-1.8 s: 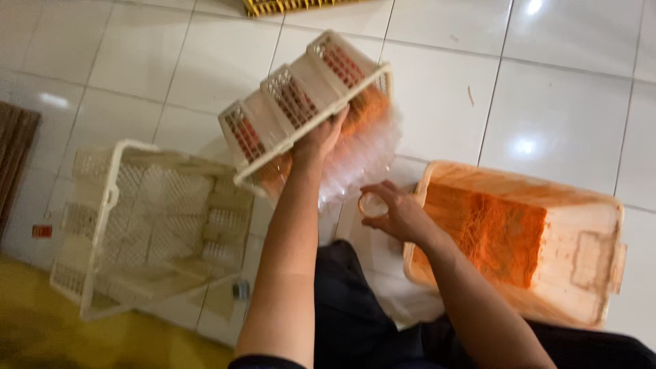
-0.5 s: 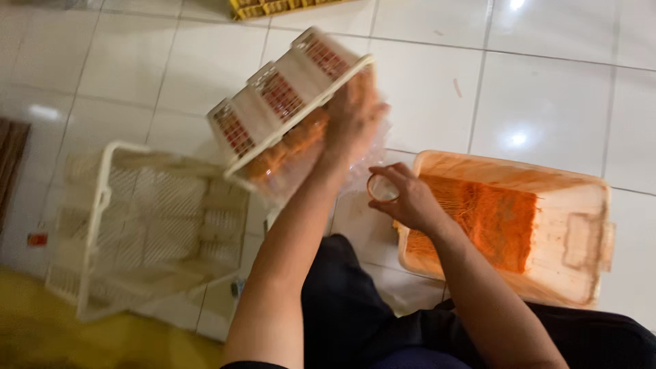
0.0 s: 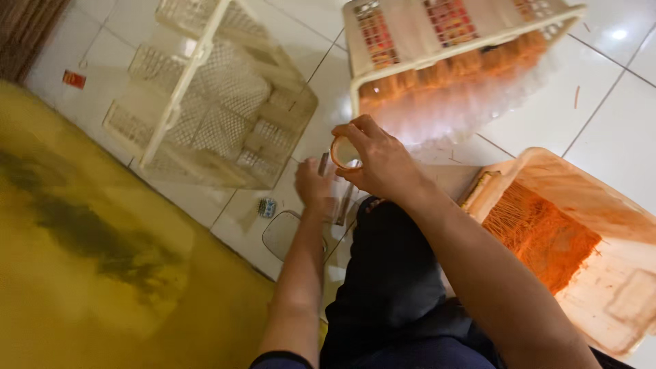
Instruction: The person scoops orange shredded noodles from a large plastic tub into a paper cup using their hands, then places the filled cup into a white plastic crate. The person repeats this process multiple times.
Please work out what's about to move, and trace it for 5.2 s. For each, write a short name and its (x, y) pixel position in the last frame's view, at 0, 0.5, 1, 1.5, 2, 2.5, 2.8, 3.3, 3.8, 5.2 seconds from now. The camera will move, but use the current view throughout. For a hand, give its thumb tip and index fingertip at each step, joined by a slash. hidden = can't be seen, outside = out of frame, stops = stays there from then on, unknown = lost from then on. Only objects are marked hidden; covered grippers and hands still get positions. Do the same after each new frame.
printed paper cup: (346, 153) (332, 151) (629, 185) outside outside (637, 262) (636, 267) outside (586, 247) (536, 173)
clear plastic bag: (330, 195) (322, 191) (611, 209) outside outside outside outside outside (616, 270) (593, 138)
left hand: (331, 163)/(314, 156) (314, 165)/(313, 161) (463, 154)/(453, 163) (614, 240)/(567, 249) (596, 242)/(551, 240) (592, 258)/(569, 245) (591, 256)/(578, 246) (586, 251)/(566, 243) (562, 272)/(537, 252) (532, 184)/(517, 170)
right hand: (342, 174)/(339, 131) (317, 167)/(325, 126) (586, 182)/outside outside outside (640, 257)/(653, 239) (637, 260)/(647, 241) outside (635, 261)/(632, 215) (476, 190)/(470, 175)

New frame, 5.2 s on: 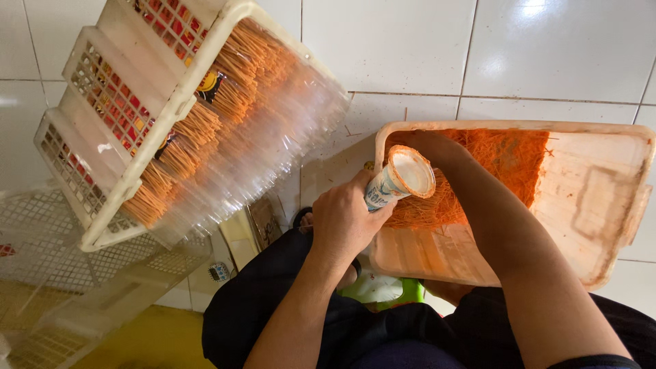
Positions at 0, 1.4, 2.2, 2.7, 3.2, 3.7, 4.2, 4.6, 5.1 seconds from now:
printed paper cup: (398, 179) (385, 174) (392, 200) (391, 202) (387, 207) (395, 203) (402, 207) (435, 229) (450, 233)
clear plastic bag: (367, 207) (367, 202) (369, 219) (367, 221) (364, 225) (371, 222) (378, 223) (407, 240) (423, 247)
bunch of orange noodle sticks: hidden hidden (413, 145) (435, 177) (460, 177) (431, 206) (482, 195) (545, 220) (517, 223)
left hand: (397, 198)/(377, 184) (397, 197)/(385, 180) (383, 229)/(365, 215) (386, 233)/(365, 217) (385, 236)/(364, 222) (391, 233)/(370, 217) (396, 238)/(377, 219) (429, 259)/(410, 236) (452, 263)/(435, 246)
right hand: (397, 158)/(387, 140) (402, 160)/(400, 143) (427, 155)/(416, 142) (433, 174)/(421, 166) (458, 164)/(447, 158) (433, 197)/(421, 191) (482, 186)/(474, 172) (556, 206)/(553, 185) (499, 230)/(489, 203)

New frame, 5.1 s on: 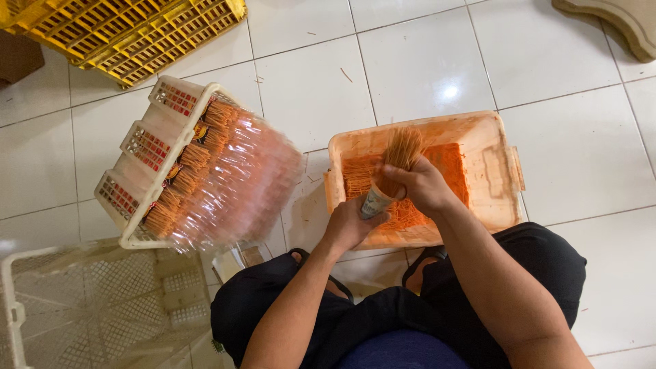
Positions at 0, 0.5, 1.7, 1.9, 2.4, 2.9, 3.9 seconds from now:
printed paper cup: (379, 197) (379, 186) (370, 202) (324, 196) (269, 226) (210, 250) (226, 228)
clear plastic bag: (366, 213) hidden (339, 180) (264, 225) (191, 226) hidden hidden
bunch of orange noodle sticks: (399, 159) (372, 194) (335, 180) (258, 231) (189, 225) hidden hidden
left hand: (387, 216)/(377, 213) (393, 195)/(390, 179) (351, 190)/(348, 176) (273, 222)/(268, 207) (207, 229)/(194, 220) (202, 262)/(190, 266) (189, 276)/(187, 276)
right hand: (388, 164)/(381, 156) (403, 165)/(397, 150) (345, 209)/(342, 179) (321, 214)/(312, 189) (268, 243)/(255, 218) (204, 274)/(189, 242) (233, 243)/(208, 211)

